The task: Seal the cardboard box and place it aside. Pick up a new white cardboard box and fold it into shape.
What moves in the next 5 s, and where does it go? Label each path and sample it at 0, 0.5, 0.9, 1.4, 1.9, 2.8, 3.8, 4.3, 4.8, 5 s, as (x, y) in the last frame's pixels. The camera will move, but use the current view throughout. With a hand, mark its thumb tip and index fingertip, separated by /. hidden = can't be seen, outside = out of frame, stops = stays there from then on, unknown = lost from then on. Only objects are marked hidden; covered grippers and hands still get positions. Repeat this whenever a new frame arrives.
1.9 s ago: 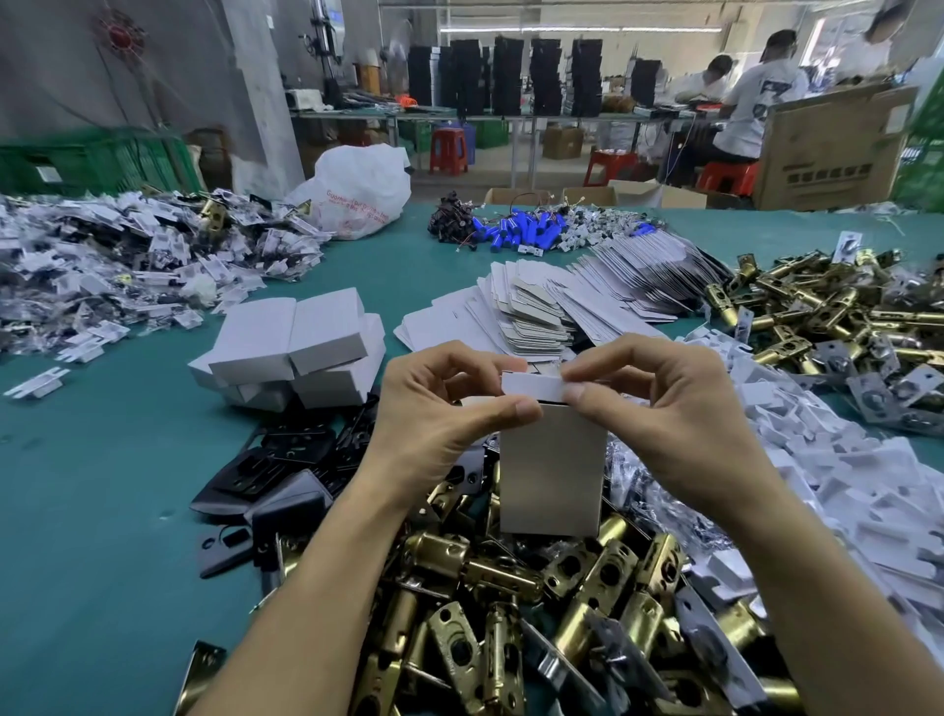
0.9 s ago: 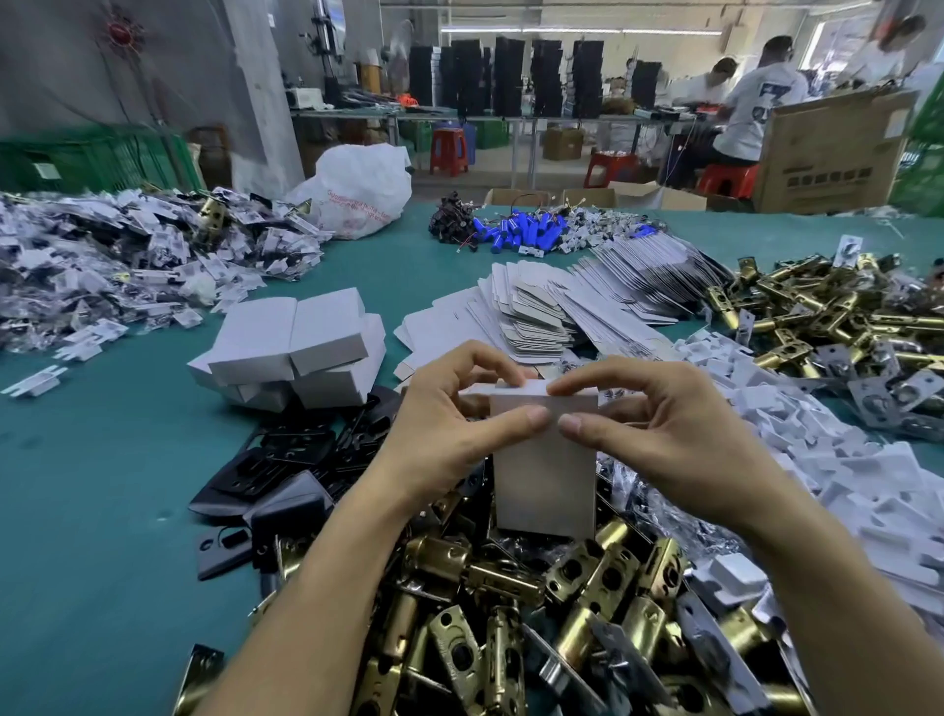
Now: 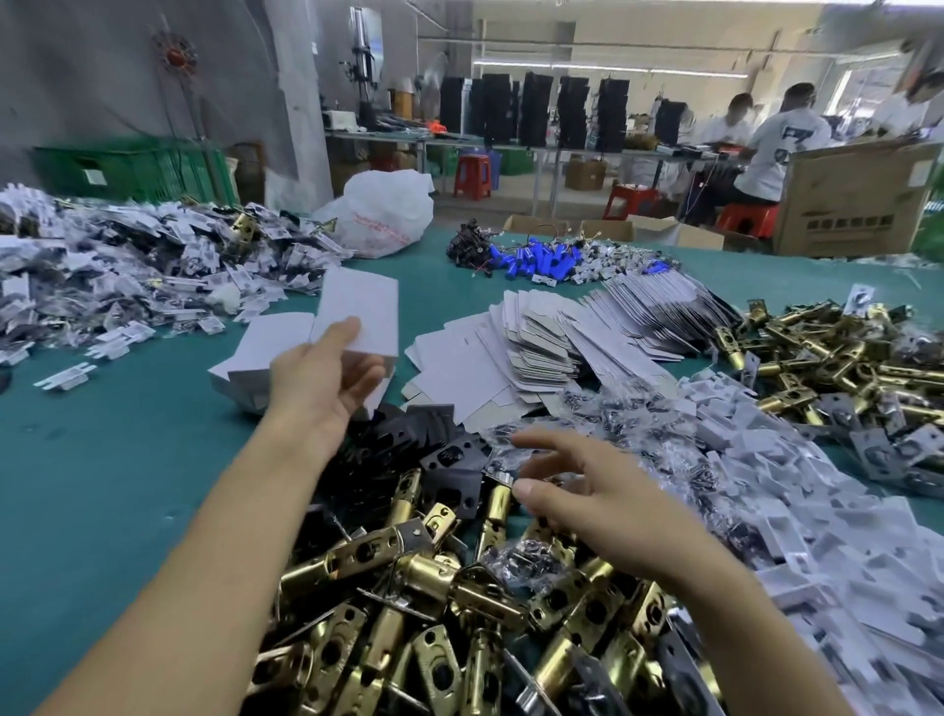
white cardboard box: (356, 320) (293, 323) stops
white folding cardboard box: (454, 366) (454, 366) (454, 366) (462, 368) (511, 354) (507, 410) (524, 462) (527, 418) (526, 398) (531, 404)
left hand: (361, 321)/(358, 337) (351, 336)/(275, 330) (437, 384)/(455, 371) (440, 372)/(411, 354) (473, 363)/(457, 371) (525, 488)/(516, 328) (566, 537)/(574, 375) (582, 473)/(541, 354) (553, 396)/(502, 307) (592, 411)/(523, 320)
right hand: (513, 482)/(502, 428) (511, 488)/(499, 446) (515, 488)/(503, 453) (506, 498)/(492, 464) (519, 459)/(521, 426) (595, 400)/(593, 385) (573, 486)/(602, 450) (625, 368)/(665, 331) (528, 404)/(550, 324) (565, 387)/(573, 320)

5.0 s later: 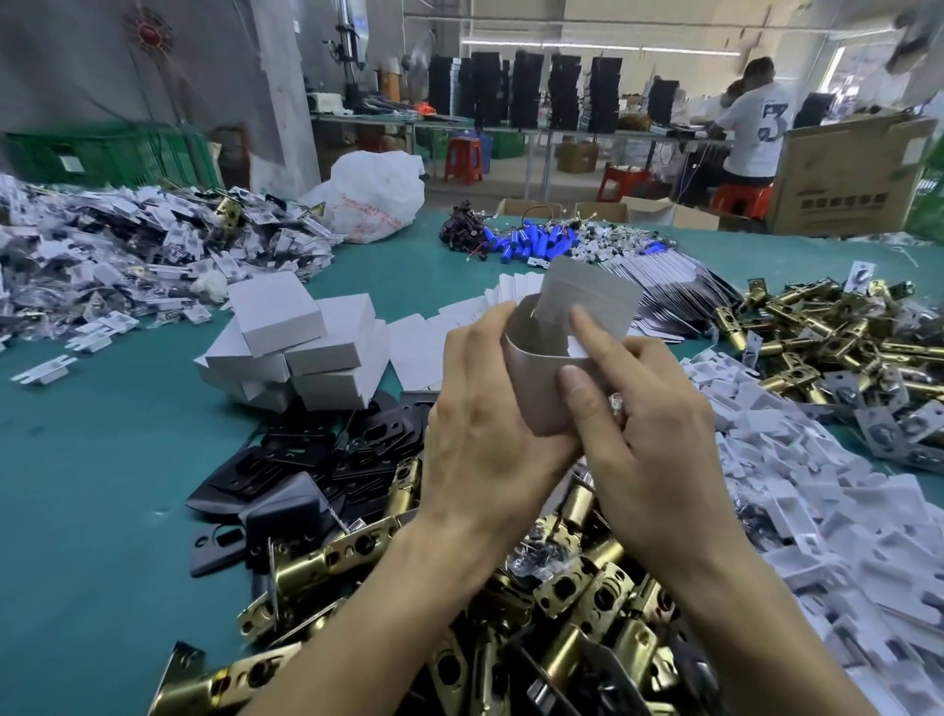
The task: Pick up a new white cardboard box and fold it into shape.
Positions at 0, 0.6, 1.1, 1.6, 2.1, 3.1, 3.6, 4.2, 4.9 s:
white folding cardboard box: (546, 384) (546, 422) (529, 442) (533, 433) (518, 436) (524, 434) (509, 434) (541, 439) (555, 457)
left hand: (600, 393)/(525, 299) (588, 411)/(533, 344) (579, 467)/(546, 358) (584, 404)/(489, 316) (579, 405)/(494, 316) (549, 368)/(492, 349) (523, 335)/(463, 332) (516, 351)/(539, 326) (557, 383)/(557, 342)
right hand: (572, 368)/(579, 298) (553, 394)/(577, 370) (557, 409)/(554, 398) (559, 377)/(592, 325) (543, 400)/(567, 353) (569, 392)/(552, 349) (527, 426)/(553, 325) (570, 435)/(587, 358) (607, 377)/(621, 356)

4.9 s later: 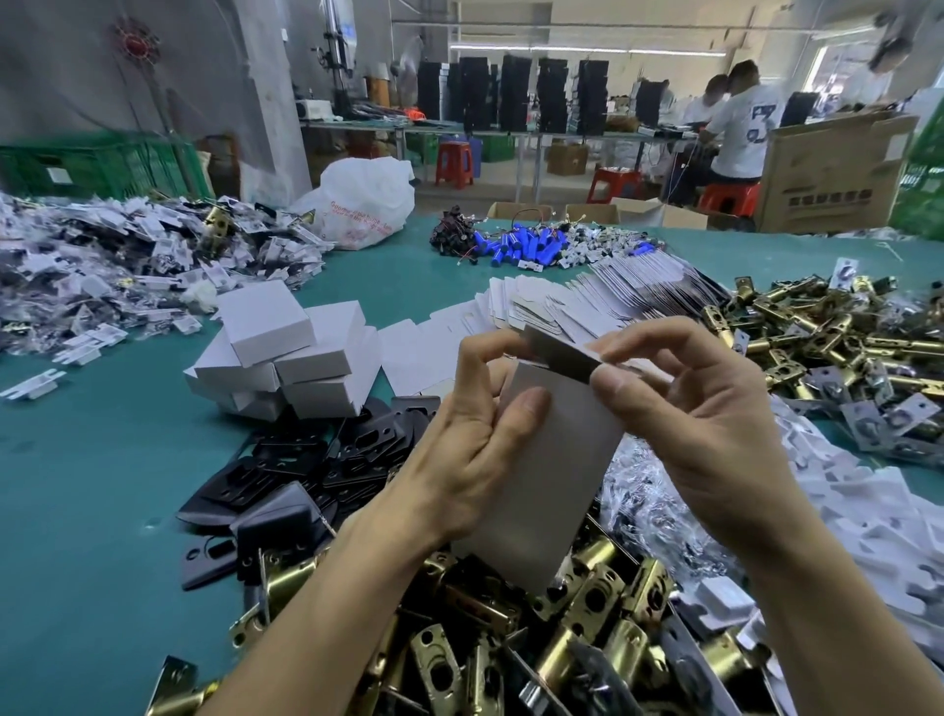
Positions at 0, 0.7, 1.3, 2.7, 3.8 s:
white folding cardboard box: (543, 461) (548, 465) (543, 467) (552, 362) (469, 381)
left hand: (543, 387)/(542, 347) (567, 394)/(550, 317) (552, 391)/(551, 328) (444, 289)/(463, 320) (507, 415)/(497, 324)
right hand: (592, 381)/(605, 359) (611, 379)/(608, 355) (590, 381)/(583, 373) (551, 399)/(570, 319) (575, 490)/(552, 459)

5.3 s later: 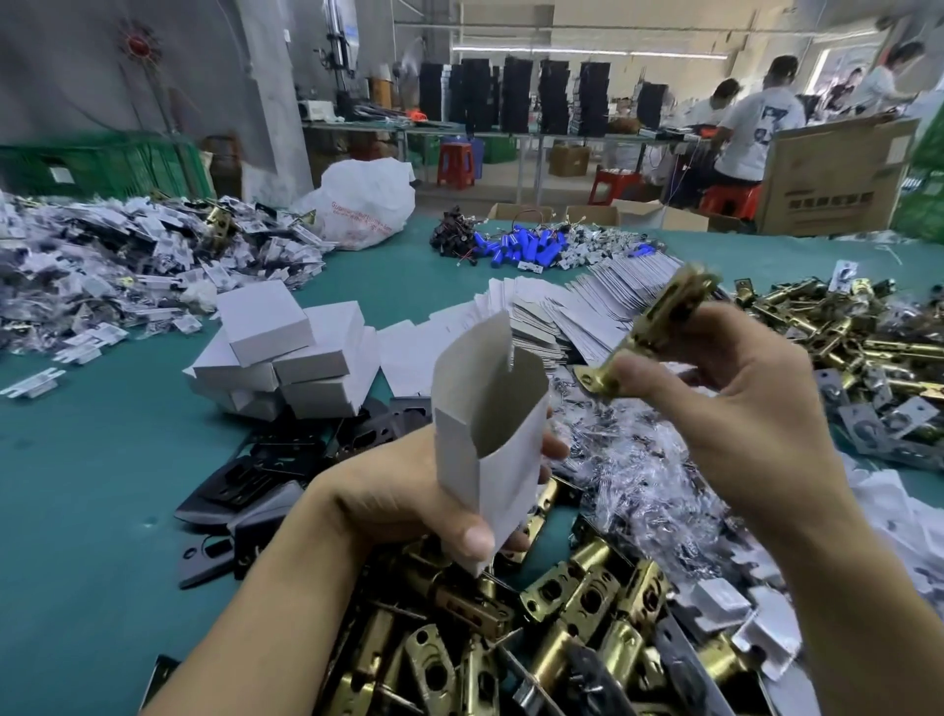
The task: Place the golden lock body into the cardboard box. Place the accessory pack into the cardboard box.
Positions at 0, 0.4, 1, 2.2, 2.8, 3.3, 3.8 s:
white folding cardboard box: (491, 450) (489, 448) (486, 444) (475, 431) (473, 428) (503, 448) (495, 433)
golden lock body: (649, 331) (579, 360) (485, 399) (462, 413) (458, 414) (502, 425) hidden
small white plastic piece: hidden hidden hidden hidden (732, 421) (553, 338) (513, 376)

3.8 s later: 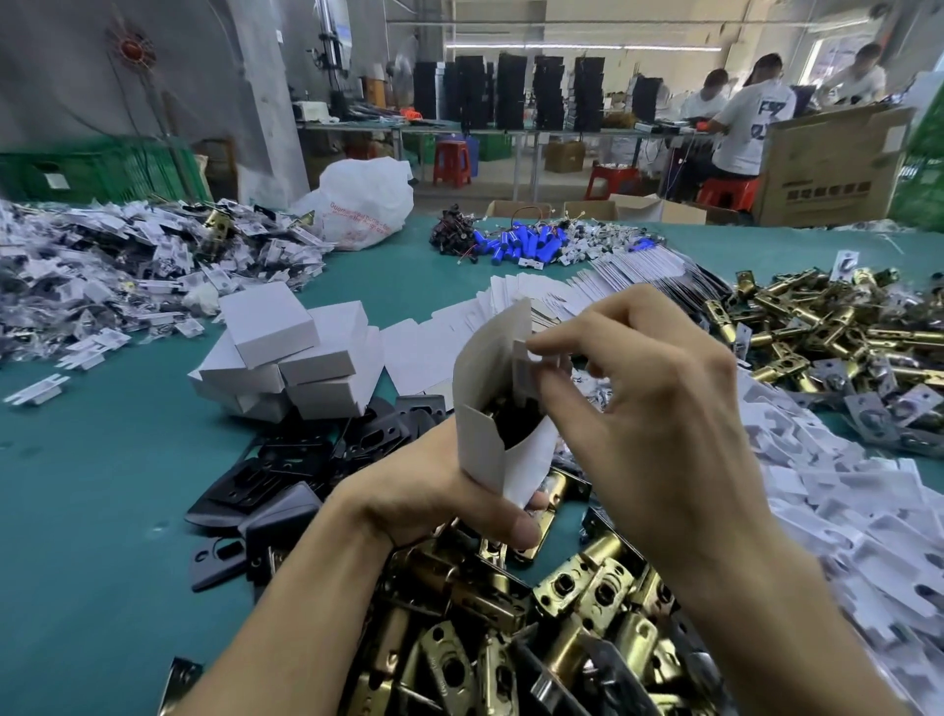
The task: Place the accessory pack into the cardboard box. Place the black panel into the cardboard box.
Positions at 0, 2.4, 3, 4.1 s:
white folding cardboard box: (504, 428) (476, 447) (491, 459) (495, 445)
black panel: hidden (546, 342) (500, 408) (500, 400)
left hand: (534, 545)/(561, 449) (424, 606)/(518, 532) (470, 554)/(557, 514) (484, 520)/(555, 470)
right hand: (539, 358)/(538, 352) (577, 329)/(609, 280) (515, 376)/(495, 363) (520, 363)/(502, 359)

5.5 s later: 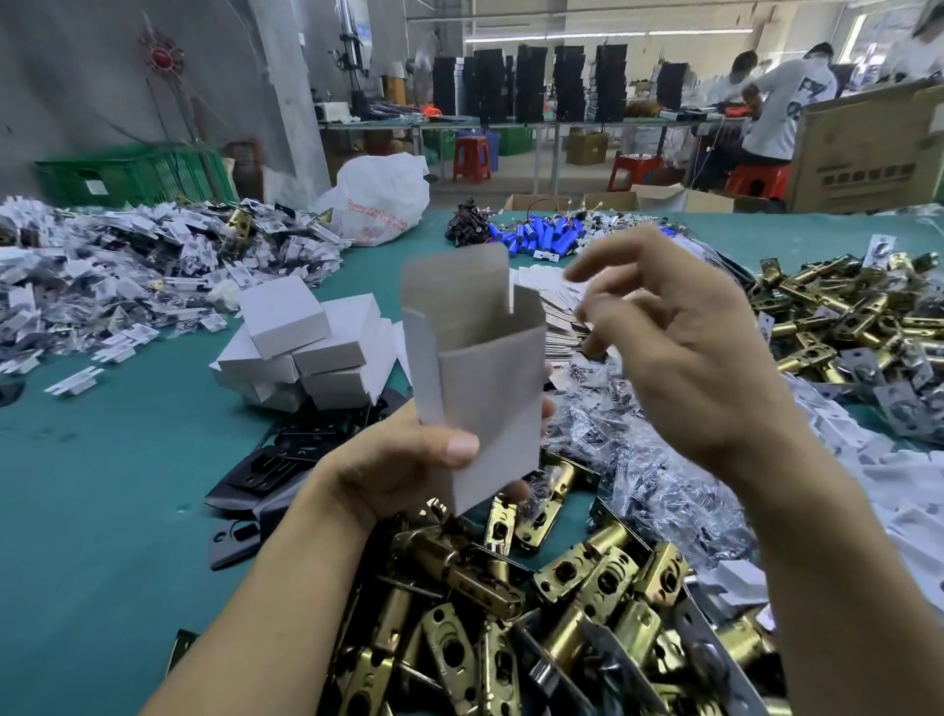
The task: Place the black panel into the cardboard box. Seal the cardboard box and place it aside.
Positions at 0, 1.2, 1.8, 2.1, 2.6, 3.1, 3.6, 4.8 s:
white folding cardboard box: (479, 391) (479, 389) (496, 408) (493, 409) (492, 418) (486, 399) (489, 388) (535, 434)
clear accessory pack of screws: hidden hidden (572, 289) (499, 361) hidden hidden hidden hidden
left hand: (495, 440)/(552, 391) (506, 494)/(538, 399) (493, 495)/(556, 420) (490, 497)/(557, 422) (488, 502)/(535, 482) (492, 431)/(542, 398) (495, 399)/(532, 370) (535, 397)/(517, 344)
right hand: (592, 297)/(562, 291) (592, 435)/(579, 419) (608, 281)/(578, 261) (538, 349)/(496, 346) (477, 414)/(463, 397) (490, 372)/(482, 326) (518, 366)/(531, 296) (564, 422)/(573, 384)

